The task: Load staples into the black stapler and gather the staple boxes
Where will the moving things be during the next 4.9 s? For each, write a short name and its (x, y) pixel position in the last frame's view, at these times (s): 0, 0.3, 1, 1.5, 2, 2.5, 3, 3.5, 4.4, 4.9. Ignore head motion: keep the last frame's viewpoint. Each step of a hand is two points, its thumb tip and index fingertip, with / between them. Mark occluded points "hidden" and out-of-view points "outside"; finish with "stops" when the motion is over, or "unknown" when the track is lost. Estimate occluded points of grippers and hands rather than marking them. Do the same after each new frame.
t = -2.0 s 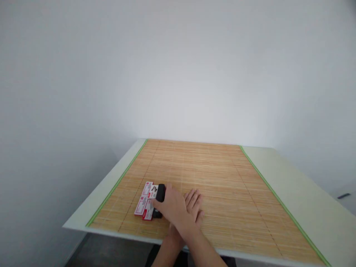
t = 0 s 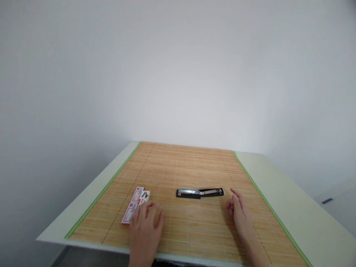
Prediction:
black stapler: (200, 194) (200, 194) (200, 194) (200, 194) (200, 194) (200, 194) (200, 194) (200, 194) (200, 194) (204, 202)
red and white sliding staple box: (141, 207) (141, 218) (197, 219) (202, 217) (200, 218) (195, 218) (194, 218) (200, 218) stops
left hand: (160, 212)/(161, 203) (141, 225)/(140, 214) (195, 228)/(200, 212) (193, 230)/(194, 212) (192, 224)/(194, 215) (189, 224)/(193, 215) (189, 225)/(192, 214) (191, 226)/(192, 213) (185, 205)/(185, 198) (190, 209)/(189, 201)

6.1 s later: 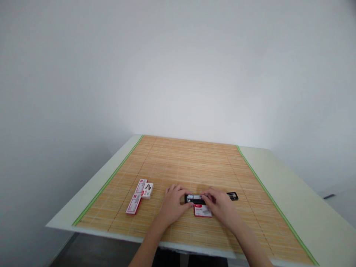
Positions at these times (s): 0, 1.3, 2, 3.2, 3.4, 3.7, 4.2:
black stapler: (208, 198) (199, 198) (203, 197) (212, 202) (206, 203) stops
red and white sliding staple box: (202, 211) (202, 211) (202, 211) (192, 207) (202, 210) (204, 216) (204, 216)
left hand: (193, 204)/(193, 196) (194, 205)/(193, 195) (191, 200)/(191, 192) (195, 221)/(194, 198) (202, 226)/(203, 202) (198, 224)/(196, 193) (146, 185)/(146, 179)
right hand: (203, 197)/(201, 198) (206, 190)/(207, 187) (206, 197)/(205, 195) (213, 200)/(210, 199) (208, 203)/(205, 200) stops

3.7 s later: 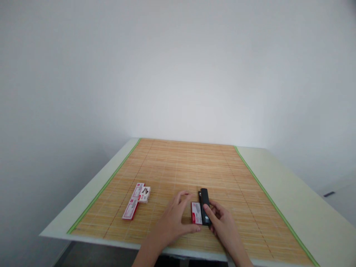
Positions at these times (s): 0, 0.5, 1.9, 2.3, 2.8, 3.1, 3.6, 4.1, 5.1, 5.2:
staple box with pink-bordered label: (138, 191) (140, 188) (191, 197) (197, 214) stops
staple box with pink-bordered label: (131, 208) (131, 208) (131, 208) (131, 208) (131, 208) (131, 208) (132, 210) (140, 215) (198, 211) (198, 211)
left hand: (195, 228)/(193, 196) (143, 188)/(143, 183) (196, 198)/(192, 194) (200, 231)/(198, 210) (202, 228)/(196, 209) (207, 233)/(197, 200) (135, 210)/(134, 198) (145, 223)/(141, 206) (204, 224)/(197, 196) (189, 205)/(186, 191)

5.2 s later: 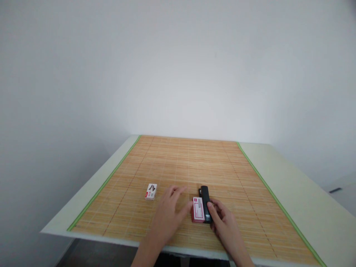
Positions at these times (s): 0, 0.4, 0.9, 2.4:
black stapler: (205, 204) (206, 204) (205, 204) (252, 208)
red and white sliding staple box: (195, 219) (195, 219) (195, 219) (244, 223)
staple box with pink-bordered label: (194, 214) (194, 214) (194, 214) (243, 218)
staple box with pink-bordered label: (199, 208) (199, 208) (199, 208) (246, 213)
small white box with stapler picture: (151, 191) (157, 192) (192, 189) (236, 193)
left hand: (189, 203)/(186, 188) (156, 186)/(156, 188) (192, 184)/(192, 191) (238, 214)/(244, 204)
right hand: (210, 204)/(206, 201) (216, 206)/(211, 202) (204, 225)/(208, 201) (251, 229)/(250, 208)

